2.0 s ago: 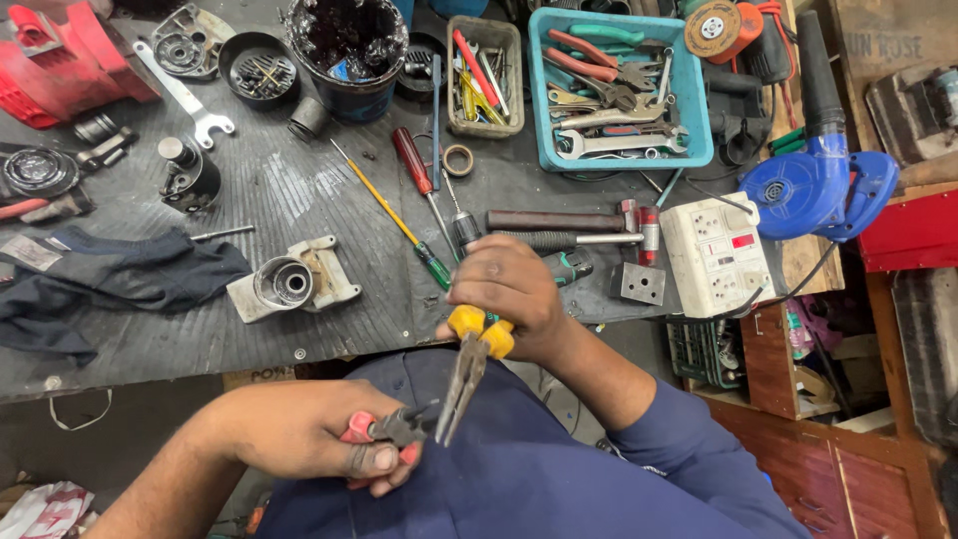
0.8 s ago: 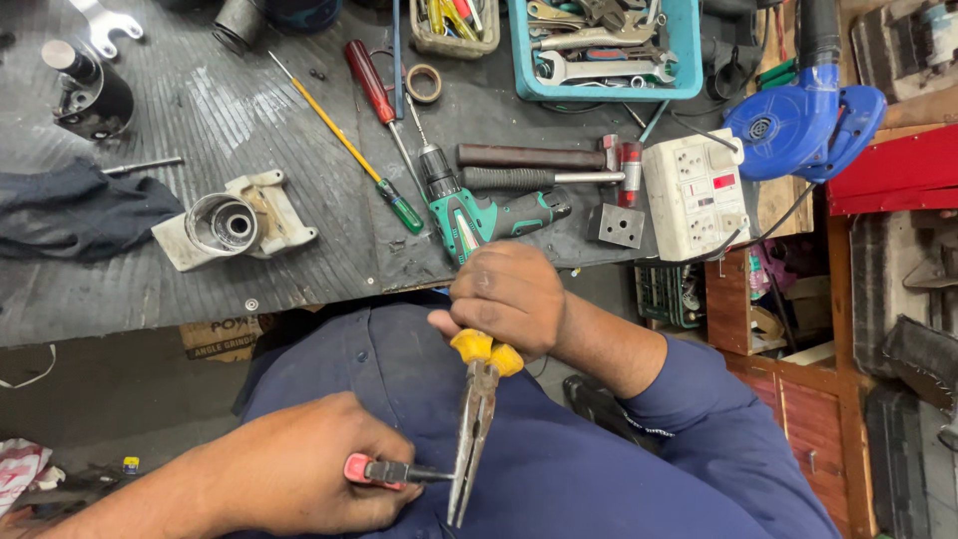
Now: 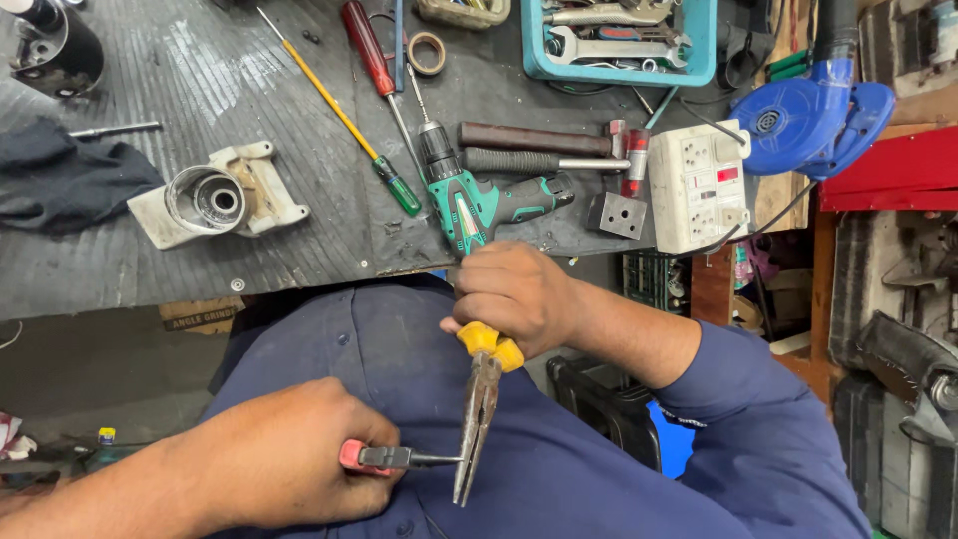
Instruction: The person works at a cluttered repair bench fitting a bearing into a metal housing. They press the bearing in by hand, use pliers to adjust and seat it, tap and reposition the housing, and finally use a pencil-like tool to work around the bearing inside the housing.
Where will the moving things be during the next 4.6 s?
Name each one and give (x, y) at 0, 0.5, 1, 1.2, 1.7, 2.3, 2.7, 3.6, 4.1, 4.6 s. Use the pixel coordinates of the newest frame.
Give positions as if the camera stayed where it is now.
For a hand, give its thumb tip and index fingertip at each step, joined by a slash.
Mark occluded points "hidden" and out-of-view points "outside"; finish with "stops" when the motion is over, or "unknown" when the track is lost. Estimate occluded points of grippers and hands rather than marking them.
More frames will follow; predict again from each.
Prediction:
yellow-handled long-nose pliers: (486, 364) (479, 395) (525, 175) (547, 81) (469, 63) stops
red-handled circlip pliers: (367, 458) (348, 475) (236, 387) (187, 377) outside outside outside (58, 144) (86, 155) (96, 149)
metal gear housing with bearing: (219, 198) (219, 198) (219, 198) (219, 198) (219, 198) (219, 198) (219, 198) (250, 208) (241, 204) (267, 221)
left hand: (382, 495)/(375, 490) (349, 506)/(331, 498) (269, 425)/(283, 438) (207, 409)/(248, 416) (5, 401)/(88, 405) unknown
right hand: (446, 331)/(468, 316) (470, 382)/(455, 352) (471, 169)/(498, 129) (525, 96)/(576, 57) (74, 293)/(54, 248) (233, 203)/(209, 187) (232, 232)/(221, 233) (222, 241)/(225, 160) (222, 239)/(216, 150) (244, 242)/(245, 188)

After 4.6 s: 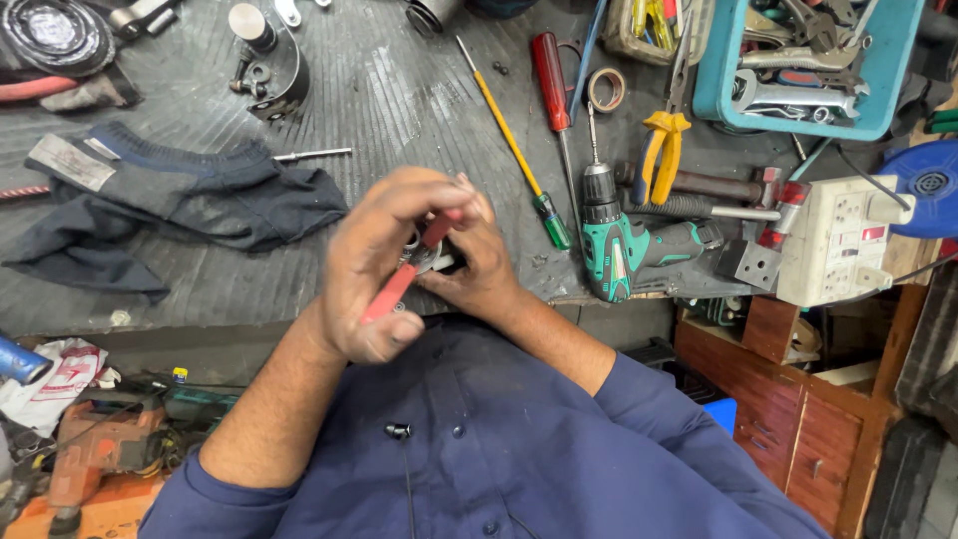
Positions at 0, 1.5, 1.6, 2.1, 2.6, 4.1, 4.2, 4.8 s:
red-handled circlip pliers: (419, 258) (399, 245) (400, 245) (398, 247) (407, 256) (406, 266) (407, 262) (403, 249)
left hand: (419, 330)/(460, 199) (354, 307)/(393, 175) (354, 311)/(390, 176) (354, 316)/(390, 181) (403, 330)/(422, 180) (397, 342)/(394, 220) (399, 336)/(392, 214) (390, 303)/(397, 187)
right hand: (411, 271)/(426, 225) (396, 276)/(422, 201) stops

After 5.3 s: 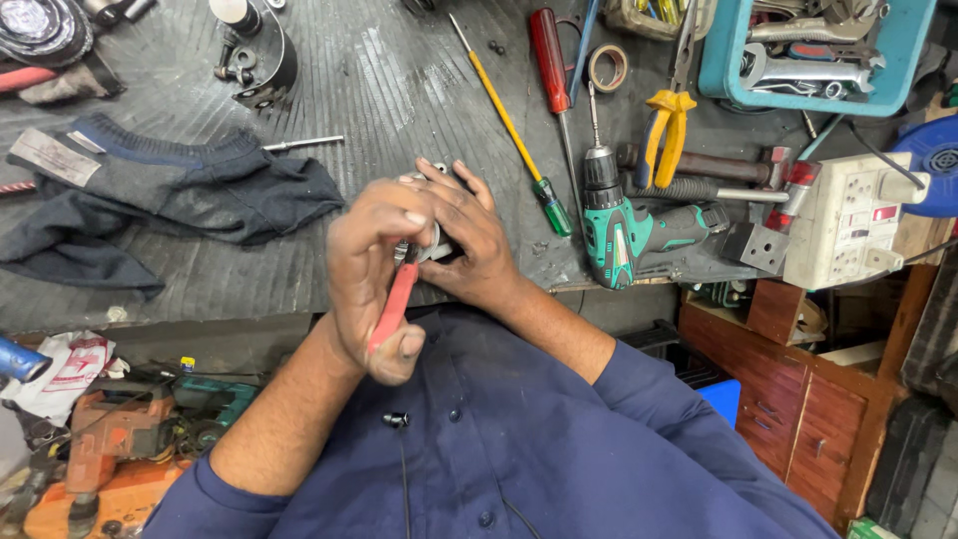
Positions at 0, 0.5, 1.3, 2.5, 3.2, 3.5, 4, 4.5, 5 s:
red-handled circlip pliers: (404, 269) (400, 274) (381, 254) (433, 249) (442, 248) (437, 251) (449, 258) (437, 271) (412, 261)
metal gear housing with bearing: (427, 241) (426, 242) (422, 237) (404, 234) (419, 239) (424, 240) (417, 240) (420, 241) (417, 232)
left hand: (424, 339)/(409, 222) (409, 355)/(393, 221) (390, 267)/(387, 224) (453, 333)/(443, 157) (463, 348)/(441, 143) (444, 358)/(436, 180) (468, 321)/(462, 214) (454, 315)/(463, 231) (412, 328)/(375, 211)
right hand: (404, 260)/(411, 192) (403, 263)/(412, 188) (396, 264)/(411, 192) (403, 269)/(418, 219) (403, 267)/(419, 199) (405, 267)/(417, 196) (406, 263)/(409, 199) (407, 261)/(410, 200) (405, 260)/(413, 190)

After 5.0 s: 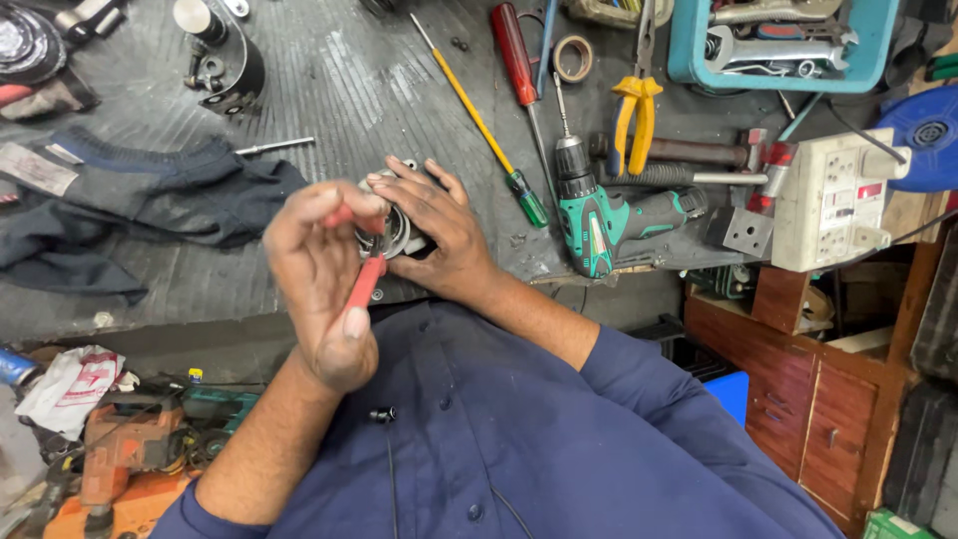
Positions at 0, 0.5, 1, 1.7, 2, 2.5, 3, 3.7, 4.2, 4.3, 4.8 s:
red-handled circlip pliers: (364, 250) (356, 247) (402, 274) (401, 275) (402, 274) (402, 272) (372, 262) (233, 264) (116, 237) (112, 238) (197, 301)
metal gear housing with bearing: (388, 228) (385, 227) (365, 229) (368, 219) (368, 218) (368, 218) (386, 229) (374, 230) (368, 223) stops
left hand: (366, 315)/(326, 203) (342, 312)/(311, 193) (440, 305)/(437, 211) (429, 287)/(431, 224) (430, 290)/(431, 222) (424, 286)/(426, 218) (372, 278)/(377, 229) (95, 386)/(67, 197) (13, 360)/outside (51, 352)/outside (226, 383)/(162, 211)
right hand: (379, 257)/(379, 186) (374, 265)/(377, 186) (379, 258)/(381, 202) (379, 256)/(380, 199) (377, 259)/(380, 199) (377, 259)/(378, 203) (381, 260)/(383, 187) (378, 272)/(375, 192) (405, 255)/(373, 169) (401, 253)/(384, 165) (232, 342)/(241, 227)

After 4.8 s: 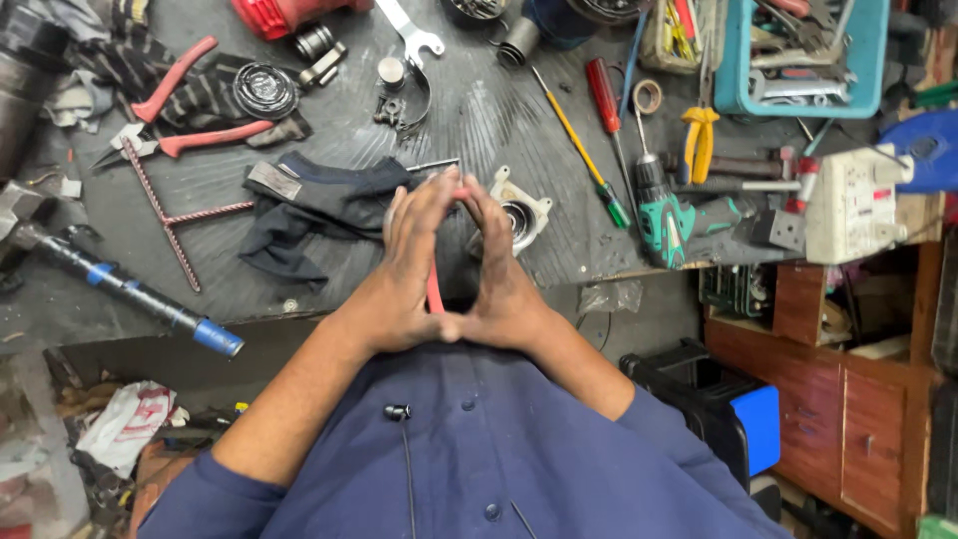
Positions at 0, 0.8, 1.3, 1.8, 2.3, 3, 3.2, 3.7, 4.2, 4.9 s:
red-handled circlip pliers: (440, 262) (562, 255) (650, 253) (603, 208) (577, 214) (566, 222) (567, 220) (571, 221) (565, 236) (570, 233)
dark navy cloth rag: (317, 210) (458, 268) (402, 262) (391, 241) stops
left hand: (464, 320)/(438, 193) (444, 256)/(450, 235) (395, 244)/(405, 214) (495, 282)/(495, 221) (507, 278)/(506, 225) (498, 281)/(504, 226) (498, 283)/(503, 231) (499, 278)/(505, 227) (485, 280)/(502, 221) (484, 282)/(503, 224)
right hand: (429, 308)/(493, 202) (632, 311)/(665, 177) (745, 295)/(755, 172) (629, 244)/(645, 143) (579, 236)/(602, 142) (566, 248)/(587, 152) (566, 250)/(586, 153) (564, 247)/(579, 162) (536, 251)/(554, 180) (541, 241)/(555, 189)

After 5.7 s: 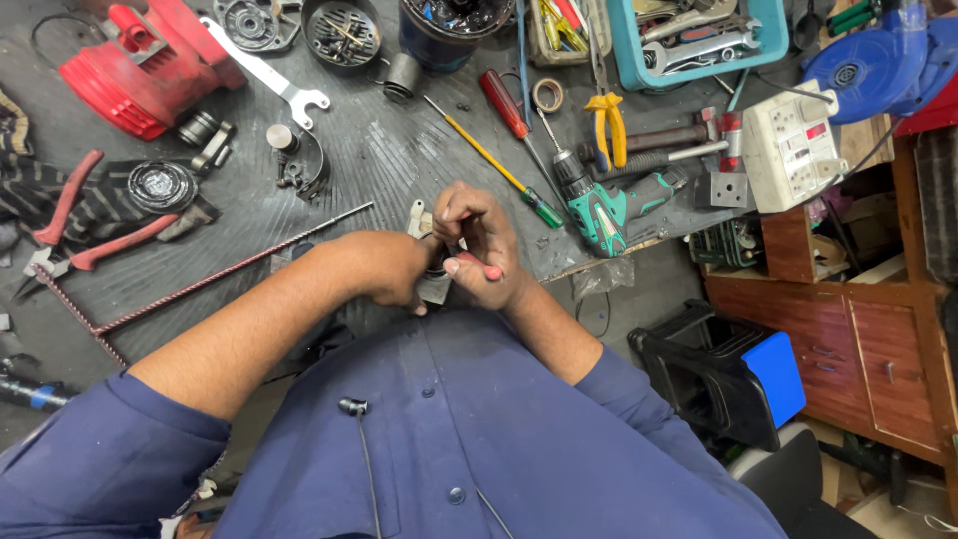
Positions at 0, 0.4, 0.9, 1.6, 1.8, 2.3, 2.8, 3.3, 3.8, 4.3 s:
red-handled circlip pliers: (467, 250) (466, 239) (459, 244) (466, 261) (465, 260) (471, 254) (475, 247) (471, 245) (479, 242) (483, 238)
metal gear housing with bearing: (431, 258) (433, 256) (433, 253) (434, 255) (437, 256) (434, 254) (442, 250) stops
left hand: (416, 316)/(426, 256) (419, 314)/(434, 243) (420, 312)/(426, 258) (419, 312)/(424, 257) (421, 310)/(422, 253) (419, 314)/(426, 260) (433, 316)/(429, 257) (449, 313)/(428, 263) (456, 305)/(438, 261) (463, 301)/(447, 261)
right hand: (448, 267)/(449, 217) (451, 268)/(438, 206) (469, 309)/(446, 173) (467, 300)/(469, 230) (454, 285)/(466, 234) (446, 267)/(455, 229) (506, 338)/(485, 182) (496, 292)/(493, 172) (501, 285)/(491, 169) (506, 280)/(468, 188)

